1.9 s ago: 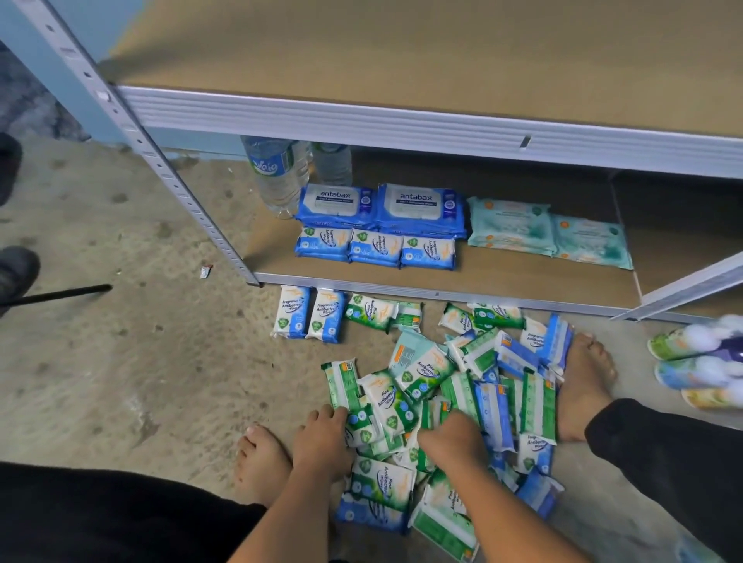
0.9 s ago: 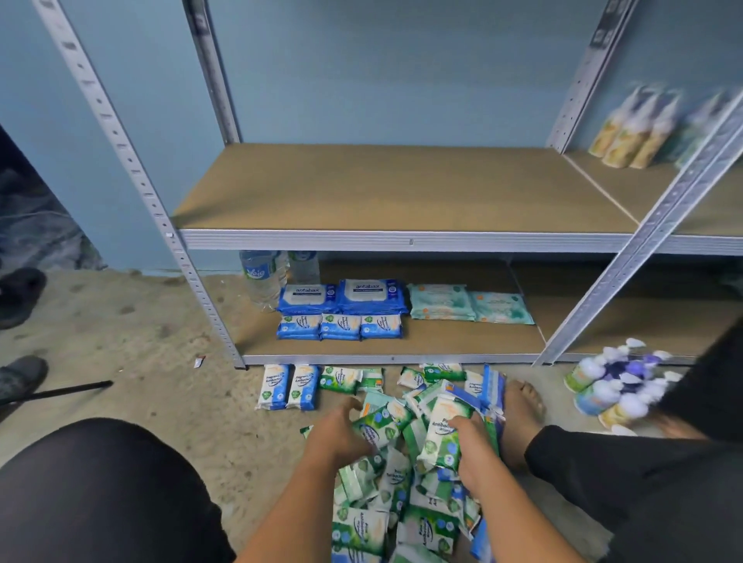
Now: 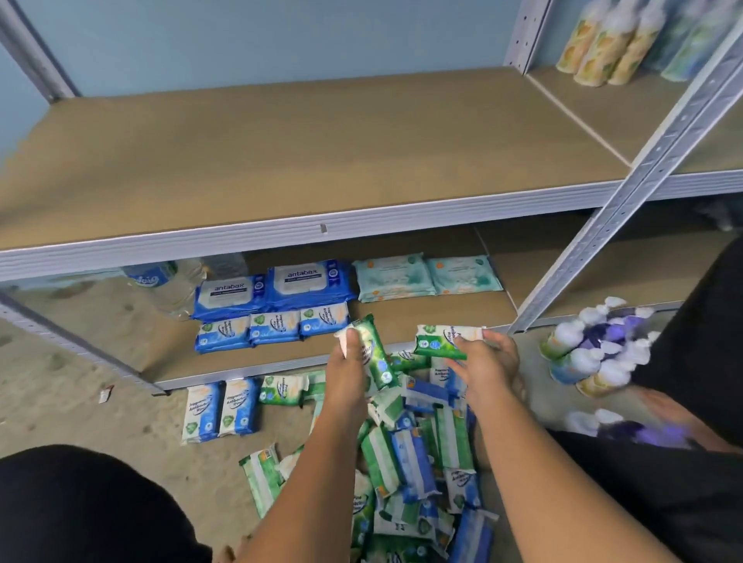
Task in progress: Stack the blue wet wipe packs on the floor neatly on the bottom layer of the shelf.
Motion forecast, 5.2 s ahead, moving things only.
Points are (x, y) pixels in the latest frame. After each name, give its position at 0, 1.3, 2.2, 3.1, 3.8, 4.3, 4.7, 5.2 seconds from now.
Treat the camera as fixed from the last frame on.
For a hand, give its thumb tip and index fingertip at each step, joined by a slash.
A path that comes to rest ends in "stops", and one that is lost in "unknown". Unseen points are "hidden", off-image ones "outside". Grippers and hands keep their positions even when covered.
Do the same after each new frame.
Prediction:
green and white wipe pack: (369, 352) (391, 307) (393, 304) (387, 308) stops
green and white wipe pack: (448, 340) (433, 306) stops
green and white wipe pack: (387, 405) (387, 405) (387, 405) (393, 395) (389, 395) (378, 405) (388, 445) (395, 418)
green and white wipe pack: (454, 436) (454, 436) (454, 436) (448, 425) (444, 428) (451, 439) (467, 449) (469, 438)
left hand: (357, 332)/(362, 335) (382, 306)/(370, 295) (385, 315)/(385, 307) (393, 412)/(380, 393) (401, 410)/(375, 398) (361, 404)/(366, 410) (367, 406)/(344, 452) (376, 409)/(372, 418)
right hand: (454, 341)/(477, 333) (443, 305)/(451, 299) (449, 312)/(454, 306) (450, 423)/(468, 422) (442, 436)/(458, 436) (452, 423)/(456, 428) (481, 439)/(470, 442) (468, 451)/(493, 424)

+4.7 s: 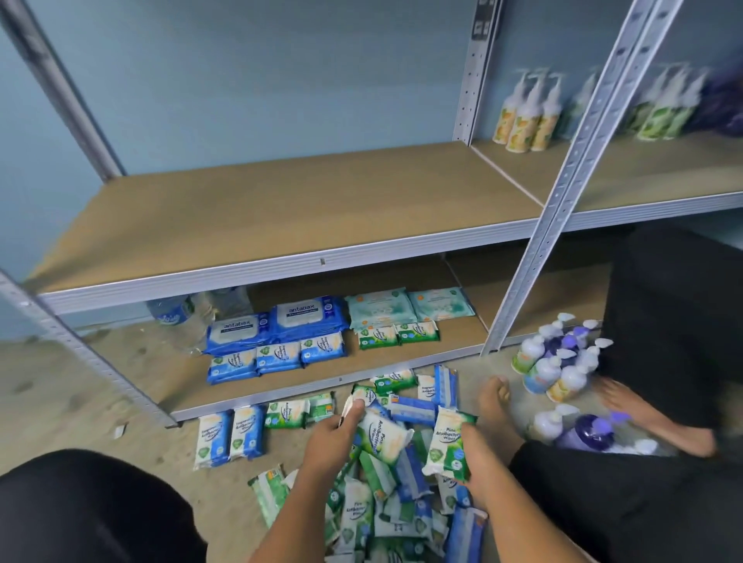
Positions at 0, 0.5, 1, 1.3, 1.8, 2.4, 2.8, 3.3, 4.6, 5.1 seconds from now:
green and white wipe pack: (381, 433) (385, 415) (405, 346) (413, 324) (420, 326) stops
green and white wipe pack: (449, 442) (448, 428) (469, 346) (462, 317) (458, 318) (455, 324) stops
green and white wipe pack: hidden hidden hidden hidden hidden hidden (347, 434) (347, 434) (325, 432) (349, 434)
green and white wipe pack: (377, 474) (377, 474) (377, 474) (377, 474) (377, 474) (377, 474) (377, 474) (371, 464) (402, 434) (417, 429)
left hand: (361, 398)/(344, 439) (369, 404)/(366, 416) (406, 334)/(377, 339) (403, 319)/(393, 319) (408, 321)/(400, 330) (410, 323)/(395, 333) (350, 358)/(351, 365) (347, 456)/(330, 448) (324, 461)/(312, 438) (341, 438)/(334, 421)
right hand: (459, 431)/(451, 436) (448, 437)/(466, 414) (469, 345)/(492, 345) (462, 317)/(480, 317) (464, 319)/(477, 316) (453, 326)/(467, 331) (440, 332)/(449, 333) (376, 430)/(381, 426) (412, 431)/(393, 435) (425, 423)/(439, 405)

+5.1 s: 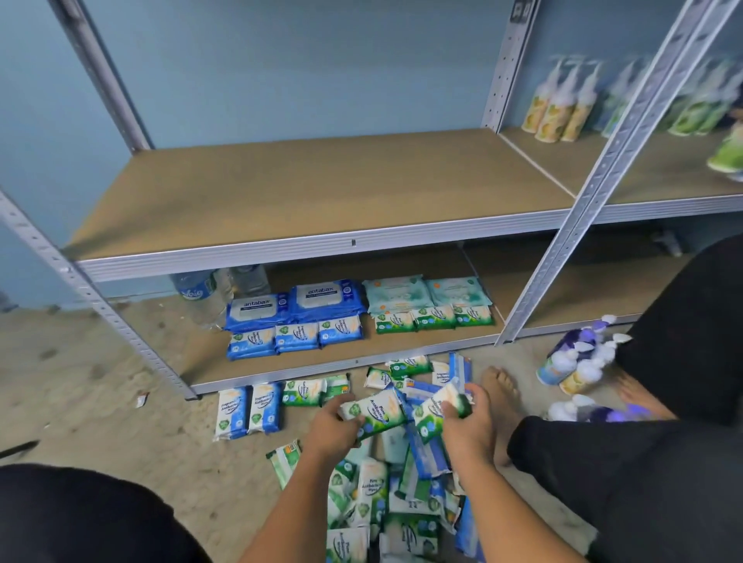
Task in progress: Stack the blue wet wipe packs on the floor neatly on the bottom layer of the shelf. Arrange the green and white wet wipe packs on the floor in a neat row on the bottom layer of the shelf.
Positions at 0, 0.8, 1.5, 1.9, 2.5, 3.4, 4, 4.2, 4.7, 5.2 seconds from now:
green and white wipe pack: (374, 412) (401, 322) (395, 317) stops
green and white wipe pack: (439, 411) (461, 326) (481, 311) (471, 314) stops
large teal wipe pack: (351, 433) (351, 433) (351, 433) (351, 433) (351, 433) (351, 433) (353, 436) (352, 434) (353, 426) (358, 475)
large teal wipe pack: (392, 445) (392, 445) (392, 445) (392, 445) (392, 445) (392, 445) (392, 423) (393, 419) (400, 407) (426, 461)
left hand: (365, 415)/(358, 399) (389, 316)/(376, 316) (384, 316)/(373, 315) (383, 315)/(375, 315) (381, 314)/(374, 318) (356, 446)/(345, 432) (375, 439)/(326, 420) (372, 440)/(331, 422) (354, 407)/(351, 413) (340, 450)/(367, 453)
right hand: (447, 405)/(462, 389) (472, 324)/(479, 319) (491, 306)/(499, 303) (466, 310)/(480, 307) (468, 311)/(494, 306) (399, 459)/(389, 434) (380, 442)/(419, 414) (381, 439)/(417, 414) (406, 403)/(403, 412) (431, 451)/(430, 454)

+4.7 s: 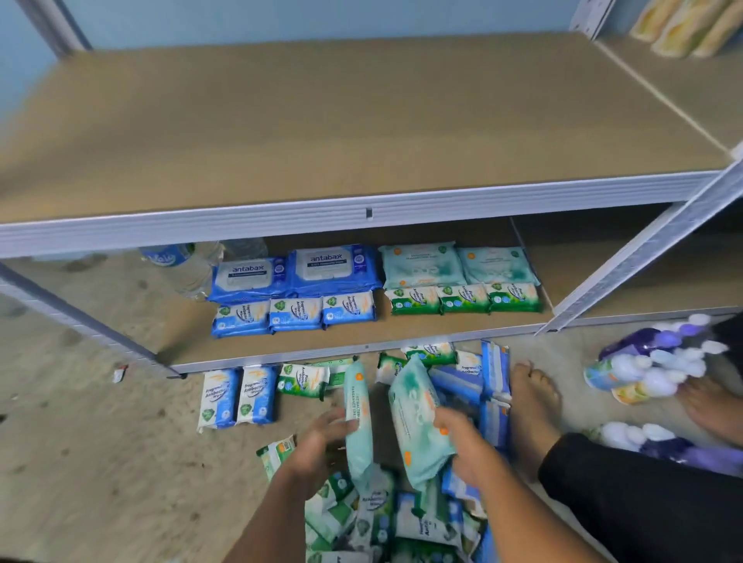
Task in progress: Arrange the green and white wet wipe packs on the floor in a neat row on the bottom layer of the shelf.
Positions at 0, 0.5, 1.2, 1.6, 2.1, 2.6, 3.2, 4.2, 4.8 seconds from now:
large teal wipe pack: (359, 424) (361, 494) (351, 496) (359, 486) (361, 465) (364, 467) (418, 358) (432, 258) (428, 258)
large teal wipe pack: (418, 420) (446, 490) (444, 478) (440, 485) (439, 490) (434, 482) (510, 328) (483, 260) (493, 259)
left hand: (361, 427)/(357, 421) (339, 480)/(374, 482) (323, 481)/(326, 451) (353, 477)/(319, 440) (385, 498)/(320, 449) (378, 513)/(330, 452) (408, 391)/(393, 313) (418, 276)/(425, 237) (412, 288)/(405, 251)
right hand: (428, 423)/(422, 424) (454, 482)/(451, 481) (462, 509)/(485, 437) (478, 503)/(409, 446) (473, 499)/(415, 441) (453, 513)/(437, 432) (519, 375)/(528, 321) (493, 280)/(492, 240) (489, 280)/(499, 243)

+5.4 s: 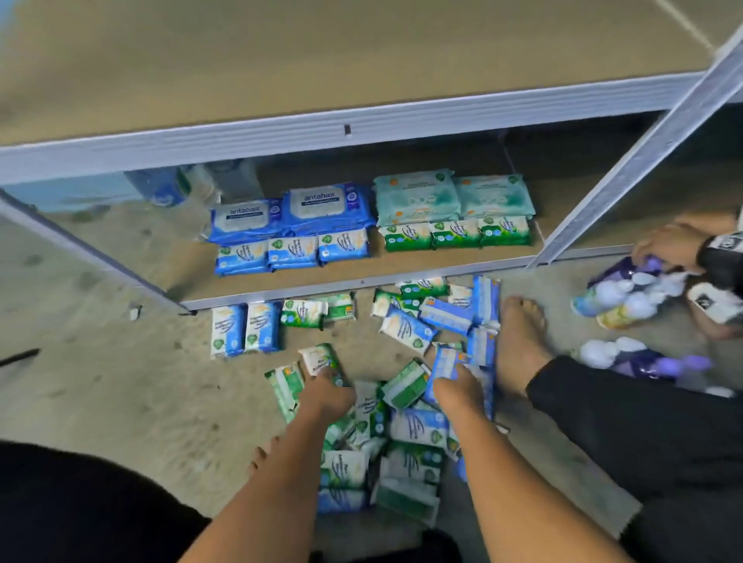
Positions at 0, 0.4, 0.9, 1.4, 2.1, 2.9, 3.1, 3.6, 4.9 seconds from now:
small blue wipe pack: (407, 330) (407, 330) (407, 330) (407, 330) (407, 330) (407, 330) (407, 330) (407, 330) (408, 313)
small blue wipe pack: (445, 369) (445, 369) (445, 369) (445, 369) (445, 369) (445, 369) (445, 369) (445, 369) (461, 337)
green and white wipe pack: (344, 469) (360, 459) (375, 450) (381, 399) stops
small blue wipe pack: (341, 500) (356, 493) (371, 487) (384, 430) (374, 428) stops
green and white wipe pack: (405, 500) (403, 500) (409, 467) (415, 438) (426, 445) (424, 453) stops
small blue wipe pack: (419, 427) (419, 427) (426, 414) (436, 381) stops
green and white wipe pack: (320, 362) (320, 362) (320, 362) (320, 362) (314, 336) (339, 335) (355, 328) (368, 319) hidden
green and white wipe pack: (286, 389) (286, 389) (286, 389) (286, 389) (286, 389) (301, 372) (329, 349) (333, 356) hidden
right hand: (432, 378)/(443, 372) (418, 449)/(456, 478) (414, 415)/(427, 447) (426, 397)/(467, 403) (431, 398)/(484, 411) (440, 396)/(490, 413) (440, 397)/(495, 416) (448, 370)/(475, 369) (457, 346)/(457, 369)

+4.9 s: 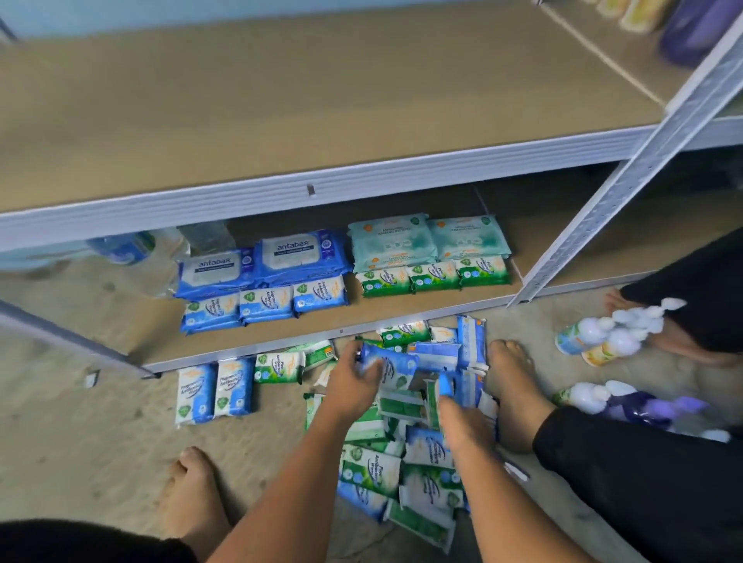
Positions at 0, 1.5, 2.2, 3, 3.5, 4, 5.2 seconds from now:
small blue wipe pack: (389, 366) (204, 476) (191, 461) (198, 460) (197, 444) (190, 459) (190, 459)
small blue wipe pack: (446, 389) (272, 482) (224, 460) (226, 451) stops
left hand: (383, 357)/(366, 341) (187, 497)/(180, 454) (176, 466)/(172, 432) (176, 469)/(178, 431) (182, 438)/(178, 440) (295, 439)/(299, 424) (429, 366)/(432, 331)
right hand: (443, 399)/(445, 424) (288, 487)/(288, 441) (236, 462)/(243, 427) (235, 455)/(242, 420) (246, 451)/(262, 424) (425, 447)/(426, 433) (451, 447)/(448, 417)

